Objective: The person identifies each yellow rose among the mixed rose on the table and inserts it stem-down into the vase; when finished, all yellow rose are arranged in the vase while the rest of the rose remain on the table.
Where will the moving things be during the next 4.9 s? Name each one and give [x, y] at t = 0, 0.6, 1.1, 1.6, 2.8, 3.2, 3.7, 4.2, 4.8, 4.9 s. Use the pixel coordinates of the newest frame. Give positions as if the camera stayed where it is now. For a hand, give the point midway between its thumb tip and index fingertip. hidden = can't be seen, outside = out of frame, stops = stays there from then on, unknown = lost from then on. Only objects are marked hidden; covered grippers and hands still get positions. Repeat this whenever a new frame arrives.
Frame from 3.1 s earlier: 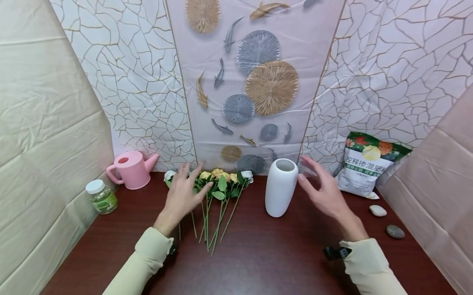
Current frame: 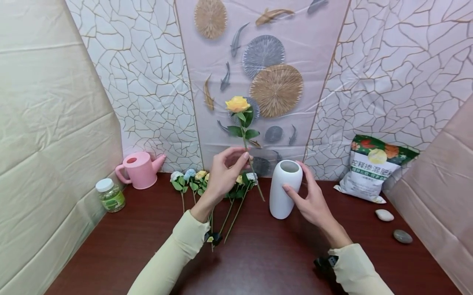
yellow rose: [243, 134] [237, 108] [267, 125] [289, 135] [298, 154] stops
yellow rose: [208, 178] [208, 178] [208, 178] [208, 178] [208, 178] [208, 178] [208, 178] [208, 178] [219, 194] [218, 194]
left hand: [254, 152] [257, 126] [280, 144] [292, 155] [268, 164] [235, 175] [220, 191] [219, 197] stops

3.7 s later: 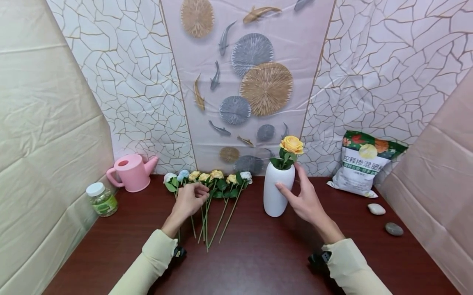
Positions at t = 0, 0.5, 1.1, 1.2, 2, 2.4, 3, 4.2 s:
yellow rose: [206, 191] [206, 191] [206, 194] [205, 194] [204, 194] [205, 192] [207, 183] [231, 131]
left hand: [213, 191] [213, 197] [213, 199] [213, 199] [213, 194] [212, 191] [214, 183] [242, 139]

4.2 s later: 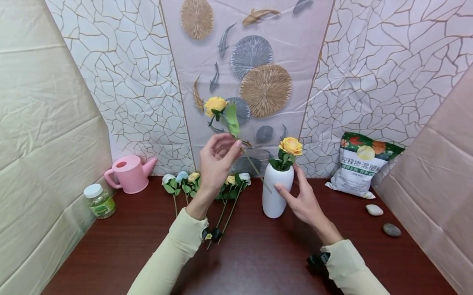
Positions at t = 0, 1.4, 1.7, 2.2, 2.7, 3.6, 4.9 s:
yellow rose: [233, 131] [265, 133] [270, 139] [275, 146] [278, 147] stops
left hand: [242, 140] [272, 143] [277, 152] [278, 153] [285, 156] [282, 157] [209, 191]

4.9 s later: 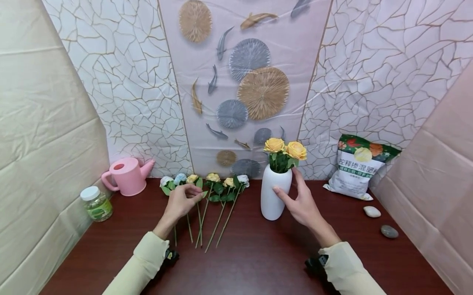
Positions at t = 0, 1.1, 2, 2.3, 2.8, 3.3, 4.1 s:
yellow rose: [197, 194] [197, 193] [199, 174] [206, 171] [213, 161] [226, 129] [236, 124]
left hand: [207, 193] [204, 198] [207, 182] [209, 181] [218, 172] [239, 145] [254, 139]

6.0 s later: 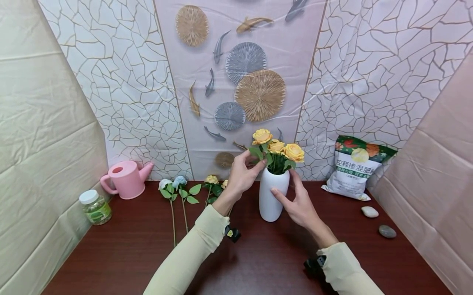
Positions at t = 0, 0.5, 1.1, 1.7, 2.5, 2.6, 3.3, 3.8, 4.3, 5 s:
yellow rose: [208, 195] [208, 195] [208, 195] [208, 195] [208, 195] [208, 195] [208, 195] [208, 199] [203, 186] [206, 168]
left hand: [270, 157] [273, 152] [277, 154] [256, 158] [210, 185] [211, 187] [212, 198] [212, 201] [212, 189] [219, 173]

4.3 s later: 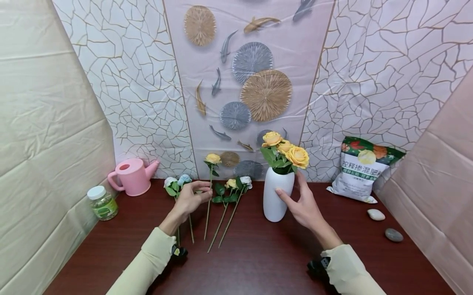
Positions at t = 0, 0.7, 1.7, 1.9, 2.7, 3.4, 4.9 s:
yellow rose: [211, 182] [216, 163] [240, 111] [238, 107] [256, 133] [265, 147] [272, 147]
left hand: [217, 187] [224, 172] [252, 131] [253, 126] [268, 147] [273, 156] [278, 159]

